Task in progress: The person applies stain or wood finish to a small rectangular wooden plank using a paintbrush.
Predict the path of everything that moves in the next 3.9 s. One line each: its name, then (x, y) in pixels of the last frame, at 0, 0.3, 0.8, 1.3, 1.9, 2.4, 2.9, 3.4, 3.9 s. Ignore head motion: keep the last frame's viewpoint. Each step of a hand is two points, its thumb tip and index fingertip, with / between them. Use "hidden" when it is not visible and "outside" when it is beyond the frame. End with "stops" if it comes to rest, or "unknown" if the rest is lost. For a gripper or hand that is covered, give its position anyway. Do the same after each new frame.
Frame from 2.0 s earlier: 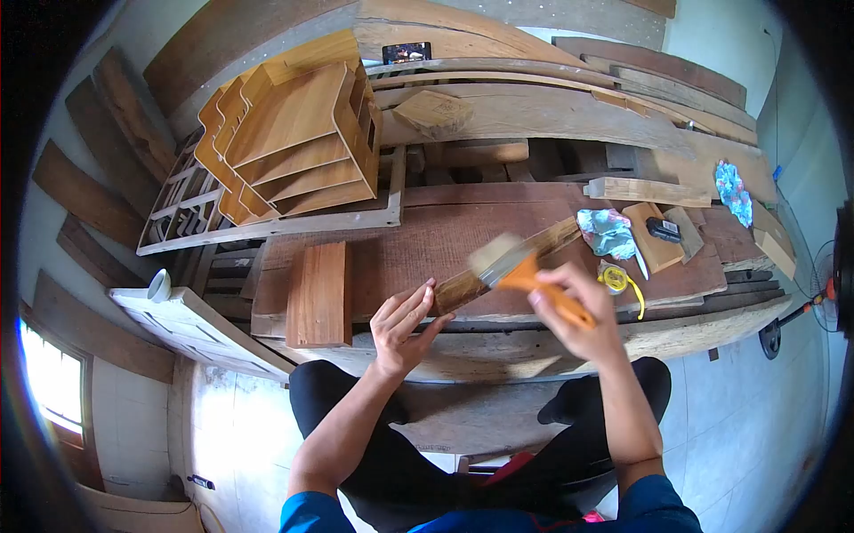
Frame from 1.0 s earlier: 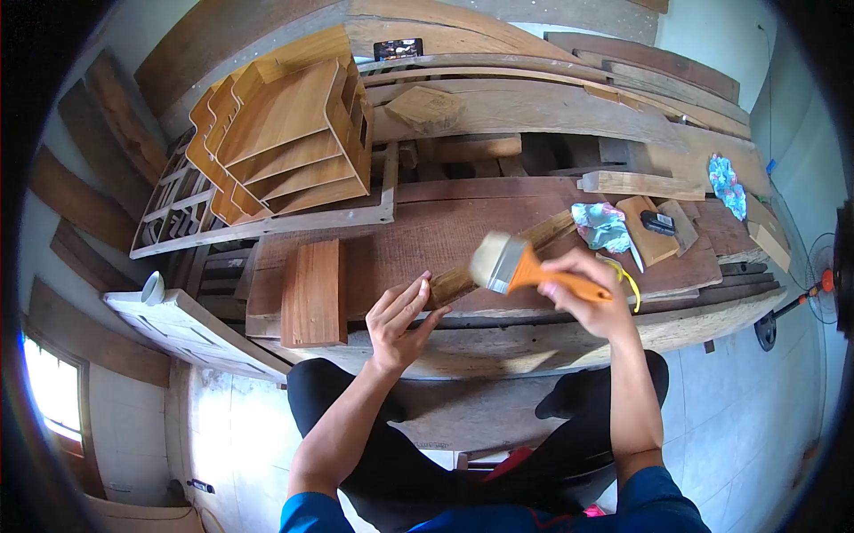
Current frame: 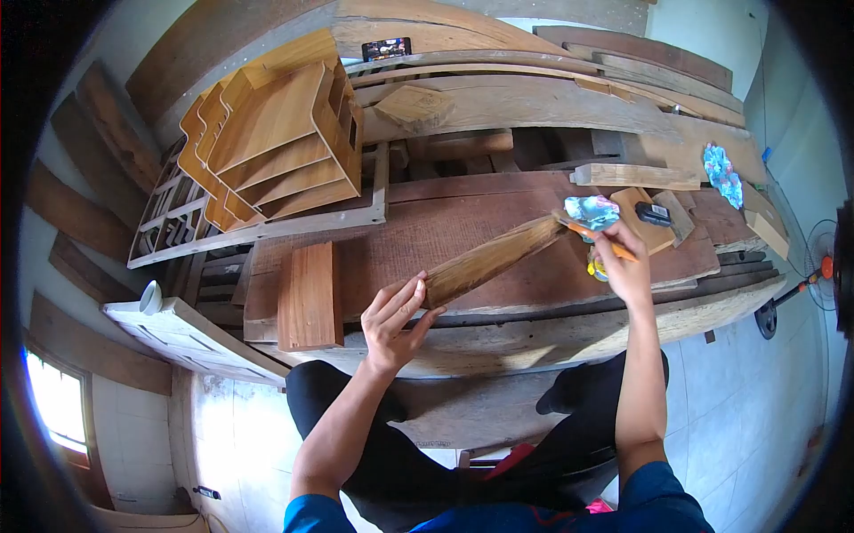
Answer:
orange-handled paintbrush: (591, 235) (598, 233) (559, 234) (475, 318) (477, 280) (463, 307) (500, 259) (484, 279) (498, 251)
small rectangular wooden plank: (494, 260) (489, 259) (473, 255) (475, 248) (466, 242) (462, 246) stops
left hand: (437, 311)/(427, 280) (433, 309)/(422, 277) (431, 305)/(411, 274) (416, 291)/(395, 267) (397, 275)/(382, 263) (394, 276)/(385, 266) (401, 278)/(388, 270) stops
right hand: (596, 234)/(600, 245) (614, 219)/(601, 227) (583, 230)/(563, 229) (482, 321)/(471, 312) (491, 290)/(479, 275) (476, 305)/(458, 296) (509, 267)/(502, 252) (490, 293)/(483, 276) (507, 268)/(502, 249)

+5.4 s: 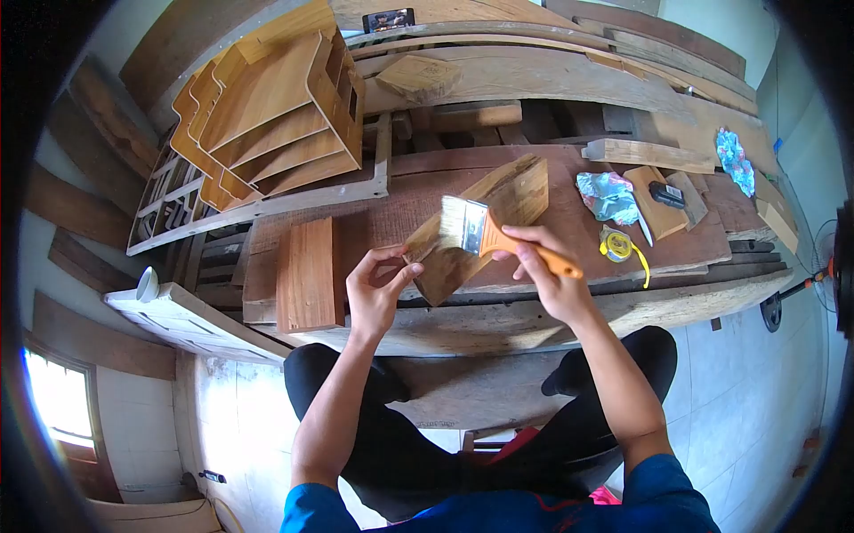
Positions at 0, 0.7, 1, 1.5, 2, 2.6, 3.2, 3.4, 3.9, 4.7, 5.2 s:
orange-handled paintbrush: (502, 239) (481, 277) (505, 247) (504, 251) (487, 274) (476, 283) (545, 239) (519, 256) (470, 307) (569, 204) (520, 266)
small rectangular wooden plank: (476, 225) (473, 222) (476, 220) (474, 220) (483, 219) (480, 213) (476, 238) (467, 233) (459, 232) stops
left hand: (417, 268)/(405, 249) (403, 256)/(391, 246) (402, 256)/(391, 247) (406, 260)/(395, 251) (415, 261)/(406, 253) (427, 265)/(403, 225) (435, 284)/(394, 245) (405, 263)/(371, 230) (386, 252)/(373, 225) (381, 246)/(369, 221) (377, 249)/(378, 228)
right hand: (512, 257)/(498, 242) (490, 301)/(484, 283) (511, 266)/(504, 246) (512, 265)/(504, 249) (494, 287)/(488, 273) (487, 301)/(479, 283) (567, 242)/(550, 232) (540, 266)/(526, 253) (479, 324)/(472, 307) (570, 216)/(570, 202) (519, 282)/(519, 264)

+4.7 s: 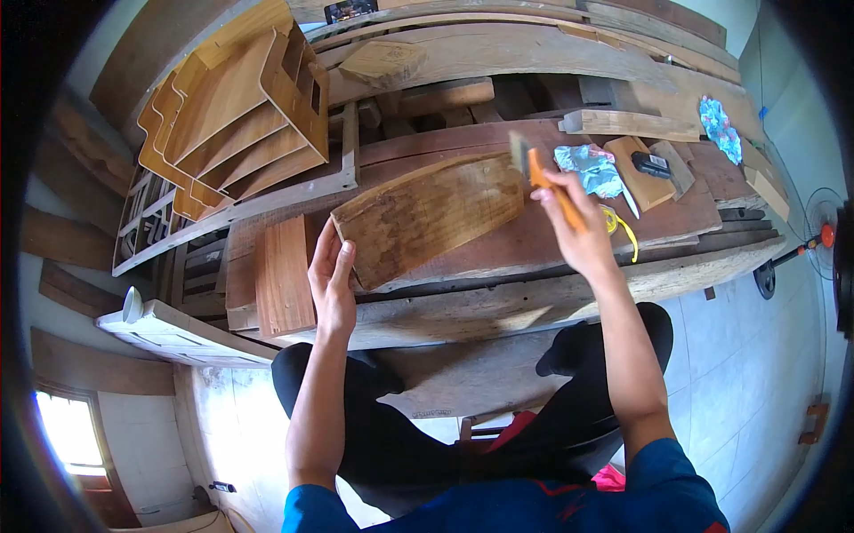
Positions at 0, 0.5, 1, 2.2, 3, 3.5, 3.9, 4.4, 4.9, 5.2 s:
orange-handled paintbrush: (544, 180) (495, 251) (464, 269) (525, 198) (538, 195) (526, 208) (538, 184) (546, 177) (545, 179) (518, 218)
right hand: (546, 192)/(545, 177) (494, 267)/(493, 248) (479, 260)/(471, 259) (530, 203)/(526, 197) (545, 191)/(534, 193) (532, 217)/(530, 211) (543, 195)/(538, 186) (544, 184)/(539, 181) (548, 184)/(540, 176) (526, 214)/(515, 214)

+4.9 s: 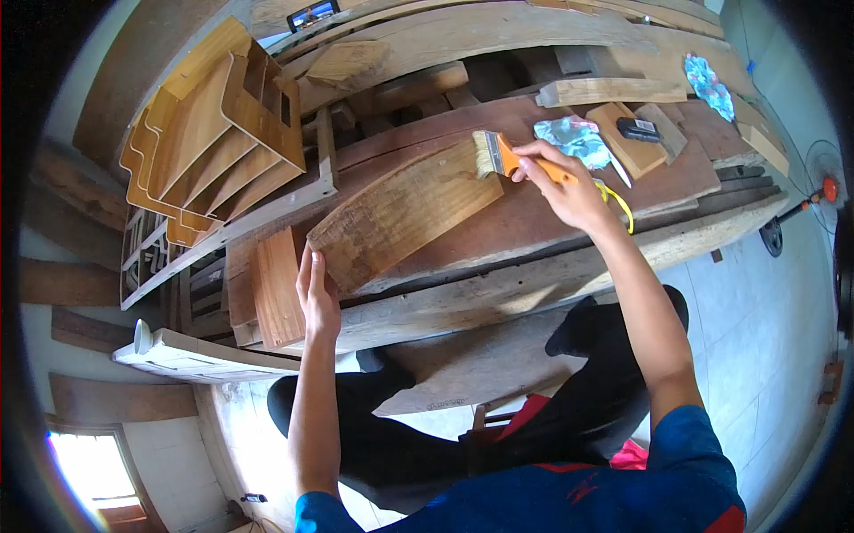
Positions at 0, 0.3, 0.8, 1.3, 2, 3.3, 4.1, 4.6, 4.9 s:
orange-handled paintbrush: (518, 160) (493, 205) (505, 162) (497, 180) (518, 184) (493, 221) (496, 165) (451, 214) (481, 203)
small rectangular wooden plank: (406, 211) (401, 217) (401, 218) (395, 222) (391, 221) (412, 228) (397, 221) (381, 215) (387, 226)
left hand: (314, 252)/(317, 233) (316, 259)/(321, 239) (317, 260)/(316, 244) (316, 253)/(316, 233) (315, 251)/(316, 230) (371, 275)/(334, 237) (355, 255)/(328, 230) (327, 250)/(301, 214) (352, 284)/(315, 232)
right hand: (521, 165)/(513, 158) (501, 200)/(491, 200) (510, 152)/(503, 159) (503, 173)/(494, 176) (517, 168)/(510, 175) (506, 196)/(496, 203) (502, 158)/(497, 152) (458, 221)/(452, 212) (493, 195)/(485, 193)

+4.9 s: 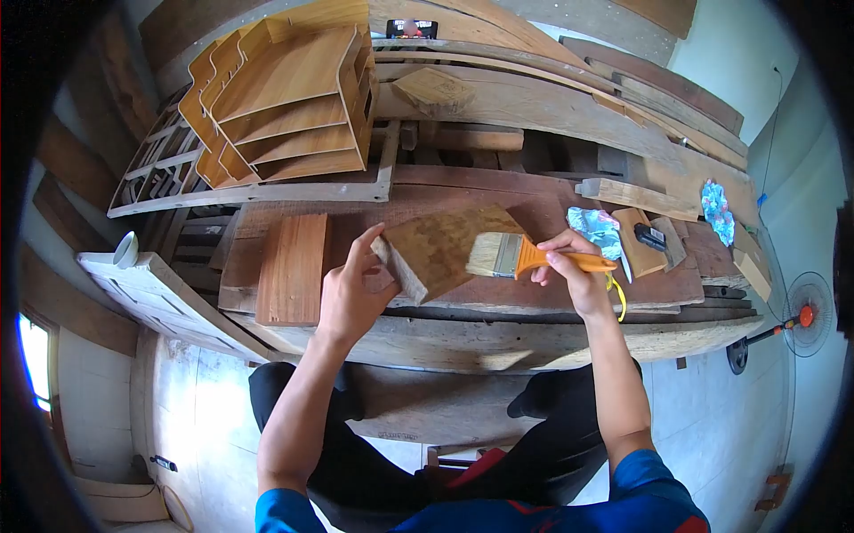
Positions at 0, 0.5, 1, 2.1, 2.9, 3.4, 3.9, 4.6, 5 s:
orange-handled paintbrush: (536, 257) (549, 253) (518, 258) (520, 251) (492, 323) (512, 301) (510, 282) (532, 251) (535, 243)
small rectangular wooden plank: (447, 249) (467, 249) (466, 240) (469, 244) (472, 238) (472, 244) (467, 240) (471, 248) (471, 251)
left hand: (393, 288)/(379, 228) (413, 299)/(422, 259) (424, 300)/(413, 260) (416, 311)/(418, 267) (414, 309)/(421, 265) (417, 309)/(423, 267) (417, 306)/(417, 261) (421, 316)/(424, 272) (424, 315)/(427, 273)
right hand: (550, 254)/(541, 251) (561, 250)/(552, 249) (526, 270)/(521, 260) (533, 257)/(525, 250) (506, 333)/(497, 319) (525, 297)/(518, 289) (526, 283)/(517, 273) (540, 253)/(535, 253) (551, 230)/(540, 231)

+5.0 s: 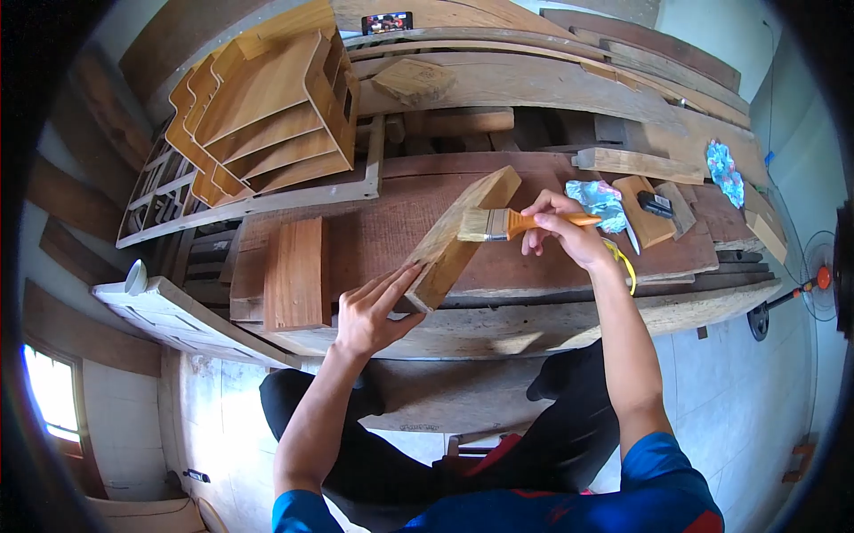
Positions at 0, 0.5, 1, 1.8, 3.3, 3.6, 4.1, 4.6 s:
orange-handled paintbrush: (524, 223) (540, 187) (537, 187) (521, 203) (476, 277) (520, 207) (458, 313) (466, 290)
left hand: (418, 308)/(414, 266) (417, 308)/(413, 265) (417, 306)/(410, 261) (414, 296)/(397, 256) (404, 302)/(399, 261) (409, 304)/(410, 263) (406, 300)/(406, 260) (408, 301)/(402, 263)
right hand: (540, 208)/(529, 210) (545, 188)/(539, 188) (549, 182)/(541, 184) (523, 206)/(521, 203) (495, 286)/(476, 271) (526, 211)/(518, 205) (478, 321)/(467, 305) (480, 305)/(471, 291)

